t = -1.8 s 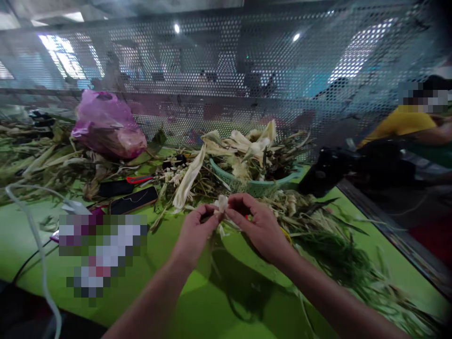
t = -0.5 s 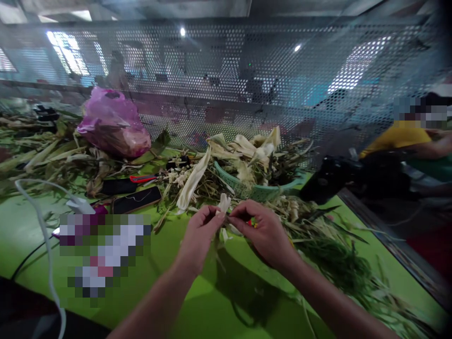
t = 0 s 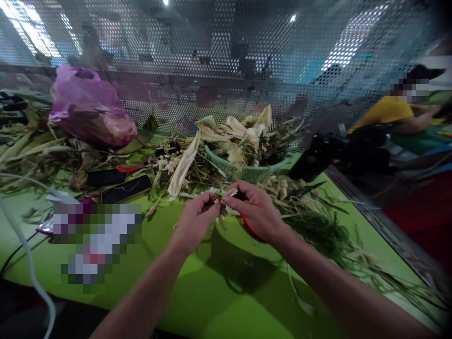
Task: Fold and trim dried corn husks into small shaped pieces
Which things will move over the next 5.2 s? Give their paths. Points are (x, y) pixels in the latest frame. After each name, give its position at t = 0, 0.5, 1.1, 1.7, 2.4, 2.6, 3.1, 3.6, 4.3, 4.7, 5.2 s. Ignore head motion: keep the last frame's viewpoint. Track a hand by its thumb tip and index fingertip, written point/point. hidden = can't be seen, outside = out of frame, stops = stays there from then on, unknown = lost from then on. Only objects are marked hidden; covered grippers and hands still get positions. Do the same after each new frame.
small folded corn husk piece: (221, 202) (202, 194) (196, 191) (218, 209) (196, 188) (201, 190) (211, 192) (211, 198) (215, 196) (211, 194) (218, 202)
thin green tying strip: hidden (248, 264) (241, 272) (243, 215) (226, 185) (216, 187) (216, 192) (217, 202) (220, 197) (213, 199) hidden
left hand: (225, 203)/(226, 207) (202, 192)/(202, 193) (197, 188)/(196, 190) (219, 209)/(217, 209) (195, 185)/(196, 189) (201, 187)/(201, 190) (212, 193)/(211, 197) (212, 195)/(211, 198) (215, 197)/(215, 197) (210, 194)/(209, 193) (220, 213)/(223, 212)
right hand: (224, 197)/(227, 200) (241, 236)/(240, 240) (252, 263)/(251, 266) (249, 217)/(247, 209) (235, 184)/(235, 188) (226, 183)/(225, 186) (221, 192)/(219, 191) (226, 204)/(223, 206) (224, 195)/(224, 197) (220, 200)/(215, 202) (226, 197)/(225, 199)

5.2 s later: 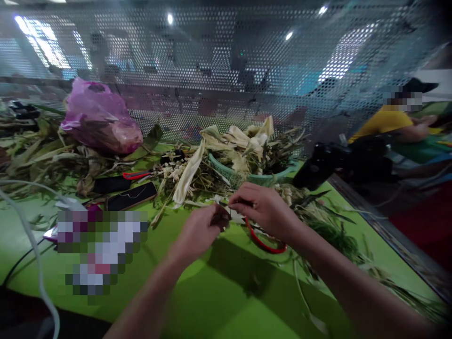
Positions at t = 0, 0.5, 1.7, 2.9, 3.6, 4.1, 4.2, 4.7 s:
small folded corn husk piece: (225, 211) (215, 203) (215, 205) (215, 197) (231, 196) (225, 200) (225, 201) (224, 212)
left hand: (226, 222)/(229, 220) (216, 203)/(213, 202) (215, 208)/(216, 206) (212, 199)/(209, 199) (224, 218)/(229, 195) (216, 206)/(220, 194) (218, 207)/(223, 201) (223, 209)/(226, 209)
right hand: (232, 205)/(231, 208) (226, 209)/(222, 211) (226, 213)/(221, 217) (222, 206)/(223, 204) (226, 202)/(226, 201) (226, 203)/(227, 206) (224, 206)/(225, 208) (224, 210)/(226, 212)

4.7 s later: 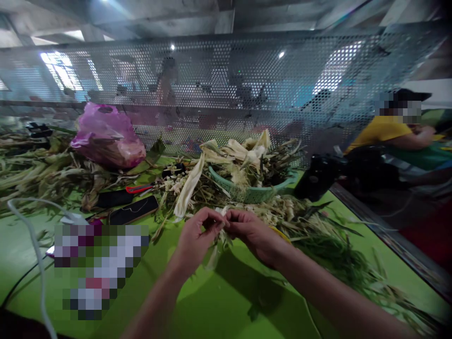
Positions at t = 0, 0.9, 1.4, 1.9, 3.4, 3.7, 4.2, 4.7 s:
small folded corn husk piece: (223, 226) (222, 229) (222, 234) (222, 228) (220, 225) (220, 223) (219, 223) (218, 216)
left hand: (222, 223)/(225, 223) (222, 232)/(221, 231) (221, 225)/(219, 226) (221, 222)/(217, 220) (214, 220)/(218, 218) (215, 220)/(219, 219) (211, 213)/(210, 213) (209, 212)/(211, 211)
right hand: (224, 224)/(226, 226) (226, 220)/(231, 226) (232, 210)/(227, 199) (226, 220)/(226, 223) (224, 221)/(220, 216) (224, 224)/(220, 221) (233, 226)/(230, 225) (230, 223)/(227, 224)

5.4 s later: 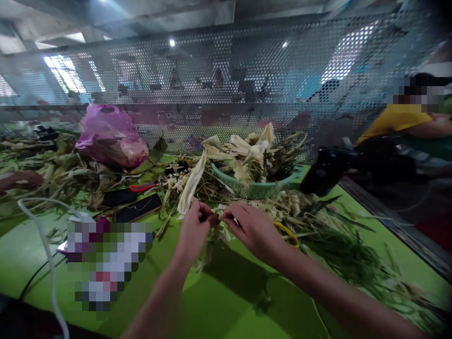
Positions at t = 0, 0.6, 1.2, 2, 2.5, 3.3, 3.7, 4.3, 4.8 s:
left hand: (218, 216)/(212, 214) (225, 221)/(222, 221) (222, 215)/(218, 215) (221, 217)/(221, 215) (218, 221)/(221, 216) (223, 218)/(223, 220) (222, 220)/(222, 217) (221, 215)/(222, 217) (223, 222)/(224, 217)
right hand: (227, 218)/(226, 220) (229, 218)/(221, 208) (229, 216)/(223, 214) (228, 220)/(224, 220) (230, 219)/(227, 221) (230, 216)/(228, 218) stops

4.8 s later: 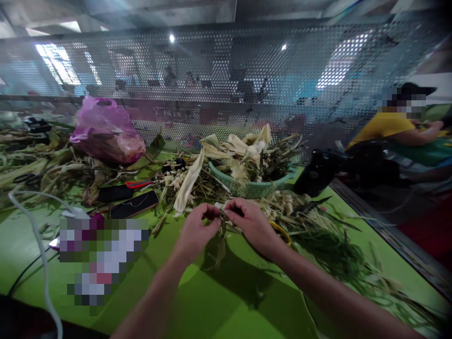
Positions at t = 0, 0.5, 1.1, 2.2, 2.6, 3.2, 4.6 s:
left hand: (220, 219)/(220, 215) (218, 220)/(220, 215) (210, 207)/(211, 210) (213, 205)/(215, 207) (220, 212)/(213, 217) (221, 216)/(222, 217) (214, 214)/(214, 215)

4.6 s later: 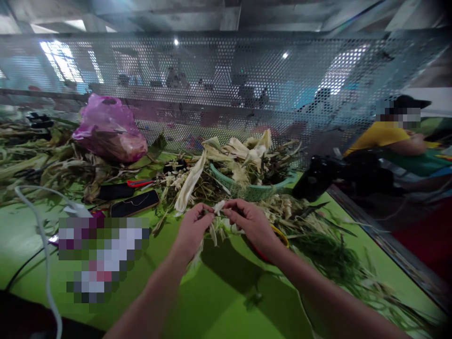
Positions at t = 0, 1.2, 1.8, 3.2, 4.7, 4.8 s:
small folded corn husk piece: (218, 211) (213, 208) (207, 204) (209, 209) stops
scissors with red and yellow handles: (268, 242) (252, 235) (273, 229) (260, 220) (250, 220) (251, 221)
left hand: (216, 215)/(215, 216) (214, 212)/(211, 210) (207, 203)/(206, 208) (210, 207)/(209, 213) stops
right hand: (225, 211)/(223, 212) (275, 246)/(260, 229) (274, 244)/(266, 221) (268, 224)/(262, 206) (255, 228)/(251, 212) (253, 230)/(251, 214)

